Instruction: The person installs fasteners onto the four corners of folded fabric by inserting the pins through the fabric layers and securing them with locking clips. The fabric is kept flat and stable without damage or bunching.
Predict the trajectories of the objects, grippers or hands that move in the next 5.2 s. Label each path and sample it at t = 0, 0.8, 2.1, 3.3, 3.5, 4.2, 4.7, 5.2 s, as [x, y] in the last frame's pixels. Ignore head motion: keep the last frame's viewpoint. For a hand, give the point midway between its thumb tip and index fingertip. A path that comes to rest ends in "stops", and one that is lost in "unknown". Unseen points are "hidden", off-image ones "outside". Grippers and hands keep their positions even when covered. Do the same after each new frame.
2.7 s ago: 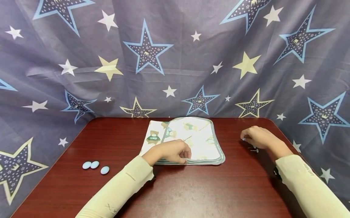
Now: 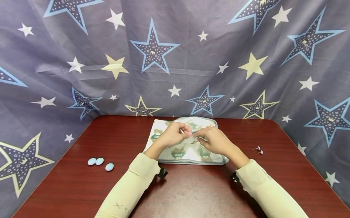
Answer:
light blue round locking clip: [109, 167] [109, 167] [109, 167] [109, 167] [109, 167] [115, 158] [119, 152] [137, 137]
left hand: [186, 134] [188, 136] [186, 137] [122, 154] [117, 162] [115, 160] [119, 153] [137, 139]

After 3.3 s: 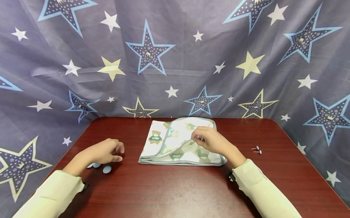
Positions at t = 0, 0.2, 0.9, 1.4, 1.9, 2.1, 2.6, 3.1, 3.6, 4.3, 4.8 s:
light blue round locking clip: [107, 170] [107, 170] [112, 160] [116, 155] [134, 139] [144, 135] [161, 131] [179, 128] [187, 129] [189, 131] [189, 131]
left hand: [119, 156] [114, 164] [113, 162] [116, 155] [134, 140] [143, 137] [161, 132] [178, 127] [185, 127] stops

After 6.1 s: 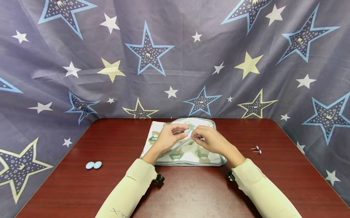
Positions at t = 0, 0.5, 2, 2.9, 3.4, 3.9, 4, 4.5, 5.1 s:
small fastener pin: [256, 148] [256, 148] [256, 148] [256, 148] [256, 148] [256, 148] [256, 148] [255, 148] [245, 139]
left hand: [184, 131] [184, 133] [190, 149] [164, 127] [162, 131] [168, 131] [173, 135] [185, 155] [188, 159]
right hand: [189, 138] [189, 138] [196, 138] [227, 139] [238, 143] [247, 144] [248, 145] [252, 148] [242, 144]

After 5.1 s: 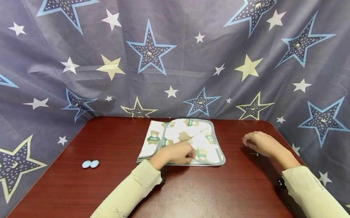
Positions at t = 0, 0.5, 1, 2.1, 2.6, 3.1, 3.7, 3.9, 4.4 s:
small fastener pin: [244, 140] [225, 139] [207, 145] [197, 143] [195, 142] stops
left hand: [188, 159] [186, 153] [187, 147] [185, 138] [185, 141] stops
right hand: [241, 145] [220, 141] [203, 146] [192, 144] [191, 143] [190, 141] [190, 139] stops

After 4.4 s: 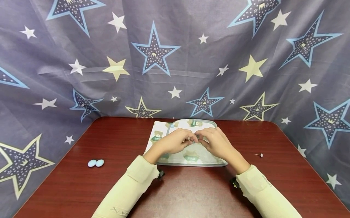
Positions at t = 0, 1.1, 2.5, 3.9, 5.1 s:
light blue round locking clip: [100, 163] [100, 163] hidden [114, 150] [159, 129]
left hand: [190, 142] [190, 144] [121, 157] [113, 149] [157, 129]

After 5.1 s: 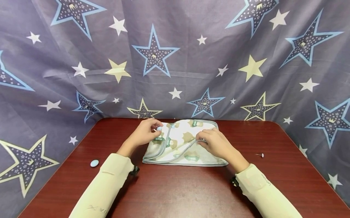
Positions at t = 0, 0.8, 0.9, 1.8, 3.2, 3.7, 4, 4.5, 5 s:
light blue round locking clip: [159, 129] [182, 129] [185, 130] [193, 133] [191, 134] [190, 133] [192, 134] stops
left hand: [157, 129] [179, 127] [182, 129] [190, 132] [187, 134] [187, 131] [188, 132] stops

